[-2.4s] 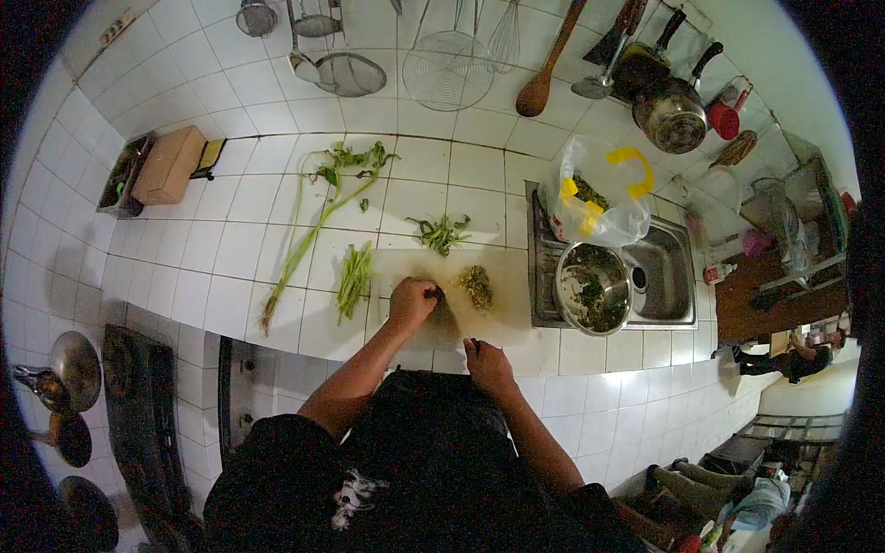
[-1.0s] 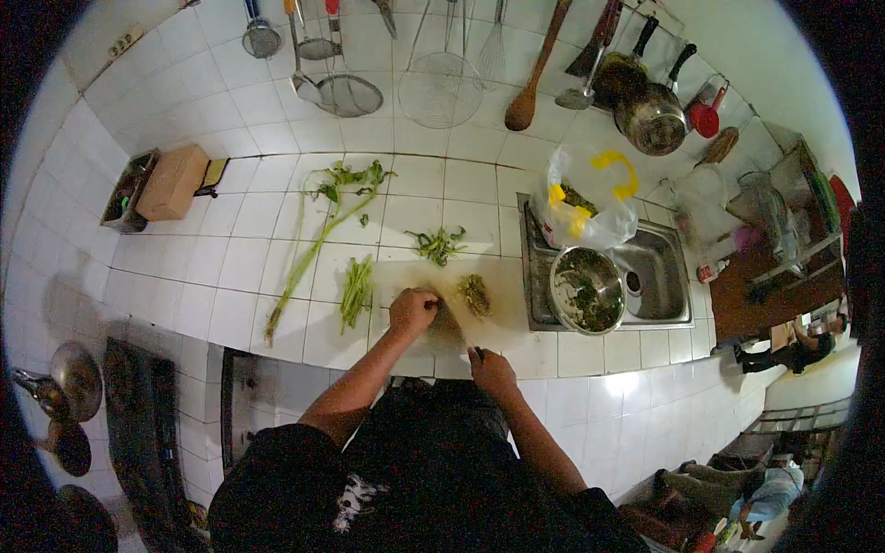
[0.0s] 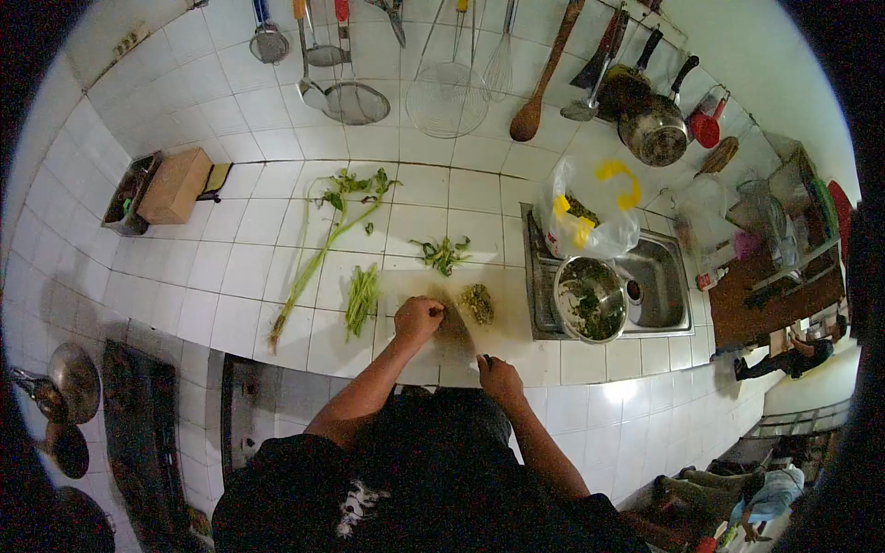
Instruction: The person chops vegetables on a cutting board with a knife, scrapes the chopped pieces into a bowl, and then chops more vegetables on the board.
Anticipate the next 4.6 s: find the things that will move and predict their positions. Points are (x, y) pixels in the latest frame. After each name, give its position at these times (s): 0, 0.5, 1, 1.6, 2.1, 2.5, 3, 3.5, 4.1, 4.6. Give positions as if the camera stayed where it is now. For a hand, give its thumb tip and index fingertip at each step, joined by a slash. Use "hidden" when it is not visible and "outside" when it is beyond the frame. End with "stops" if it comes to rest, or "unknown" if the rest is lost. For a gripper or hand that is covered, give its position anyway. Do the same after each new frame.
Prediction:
right hand: (479, 356)/(486, 368) (488, 352)/(492, 366) (485, 363)/(488, 376) (475, 352)/(481, 364) (482, 353)/(488, 366) (481, 348)/(489, 361) (505, 351)/(509, 365) (506, 349)/(511, 364) (500, 344)/(505, 353) (500, 346)/(507, 357)

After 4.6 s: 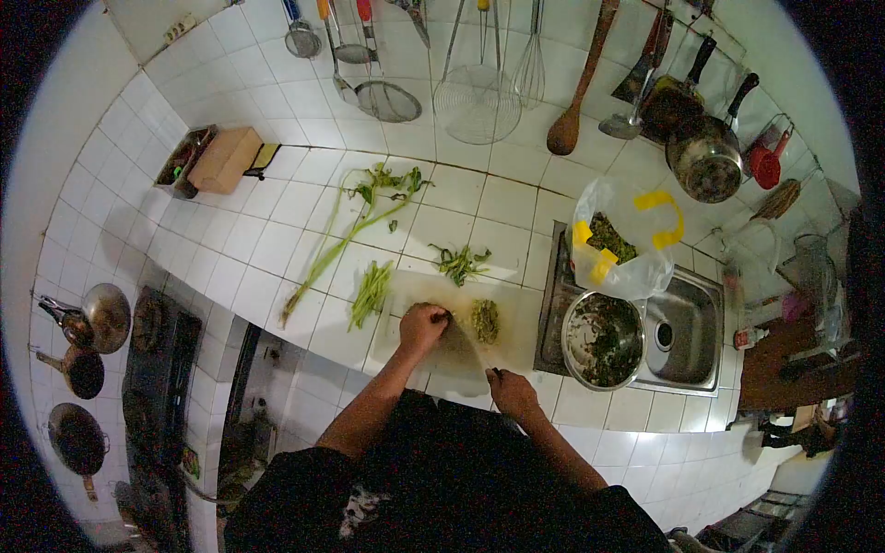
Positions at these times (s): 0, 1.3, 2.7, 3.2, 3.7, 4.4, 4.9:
kitchen knife: (473, 351) (469, 348) (453, 341) (459, 340) (449, 334) (458, 338) (449, 334)
small bunch of green stems: (444, 317) (439, 320) (415, 329) stops
left hand: (445, 321)/(441, 313) (440, 323)/(436, 316) (418, 333)/(414, 330) (424, 337)/(422, 334) (417, 328)/(416, 326) (417, 329)/(414, 327) (418, 337)/(412, 329)
right hand: (489, 370)/(499, 381) (483, 367)/(492, 377) (477, 363)/(489, 367) (481, 363)/(493, 365) (467, 347)/(480, 351) (478, 351)/(492, 354) (473, 349)/(488, 352)

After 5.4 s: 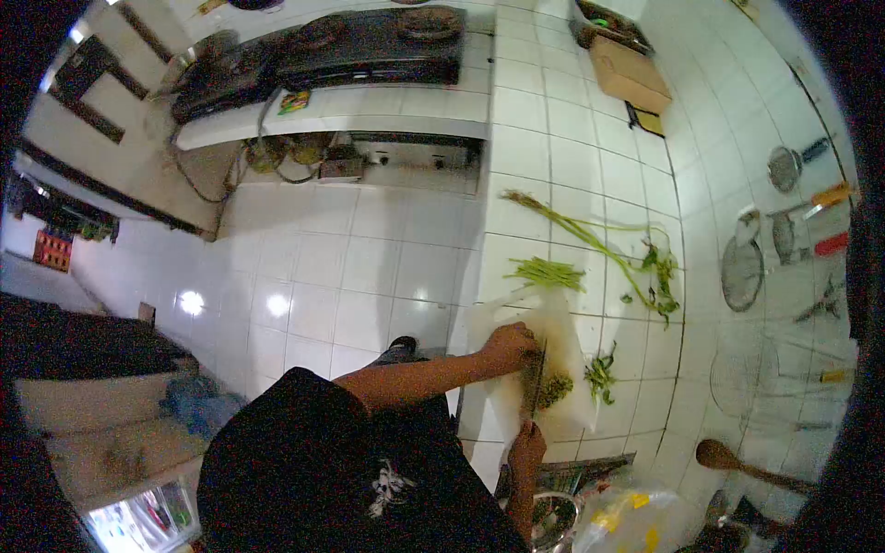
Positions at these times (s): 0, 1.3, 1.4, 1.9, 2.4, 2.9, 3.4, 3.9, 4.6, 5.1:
small bunch of green stems: (534, 354) (535, 352) (534, 349) (533, 353) (533, 355) (532, 357) (549, 353) stops
left hand: (530, 358)/(533, 352) (530, 358)/(530, 351) (529, 355)/(525, 350) (530, 357)/(529, 353) (529, 361)/(532, 356) (532, 361)/(532, 355) (548, 357)/(551, 350) (554, 351)/(559, 346) (553, 349)/(557, 345) (553, 353)/(560, 352)
right hand: (527, 421)/(525, 428) (530, 419)/(524, 430) (529, 424)/(526, 434) (524, 434)/(525, 438) (527, 426)/(524, 434) (526, 435)/(522, 440) (527, 431)/(520, 437) (524, 416)/(512, 424) (514, 398)/(499, 403) (520, 397)/(500, 404)

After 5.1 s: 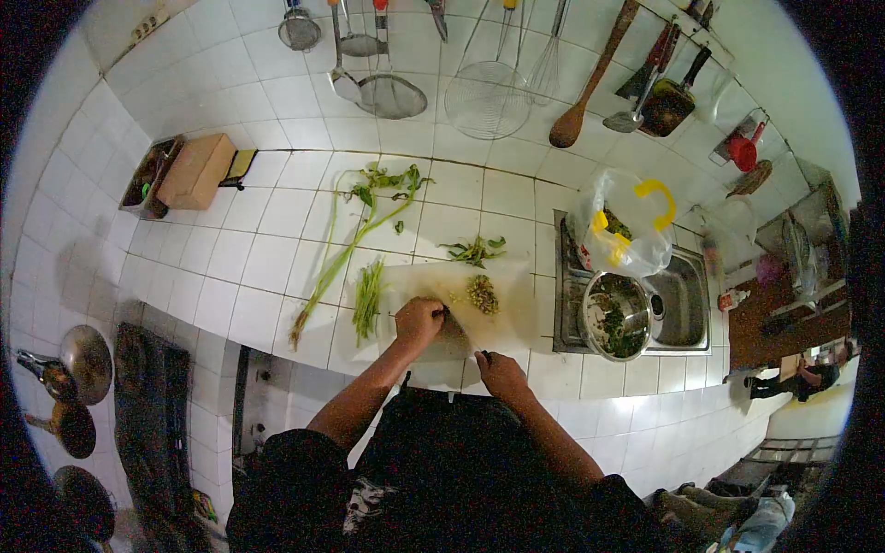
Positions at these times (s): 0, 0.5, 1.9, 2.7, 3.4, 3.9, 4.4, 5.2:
kitchen knife: (465, 335) (468, 337) (473, 336) (472, 338) (484, 332) (474, 340) (469, 335) (488, 337)
small bunch of green stems: (442, 312) (440, 311) (452, 305) (449, 306) (450, 304) (446, 307) (446, 308) (464, 295)
left hand: (441, 315)/(441, 307) (441, 314)/(438, 307) (448, 309)/(448, 301) (447, 309)/(446, 302) (450, 307)/(447, 298) (446, 310)/(445, 301) (446, 312)/(445, 302) (466, 298)/(464, 290)
right hand: (479, 353)/(488, 367) (484, 359)/(492, 370) (486, 356)/(488, 370) (487, 359)/(492, 373) (497, 353)/(502, 367) (491, 360)/(495, 373) (483, 355)/(489, 371) (503, 357)/(504, 370)

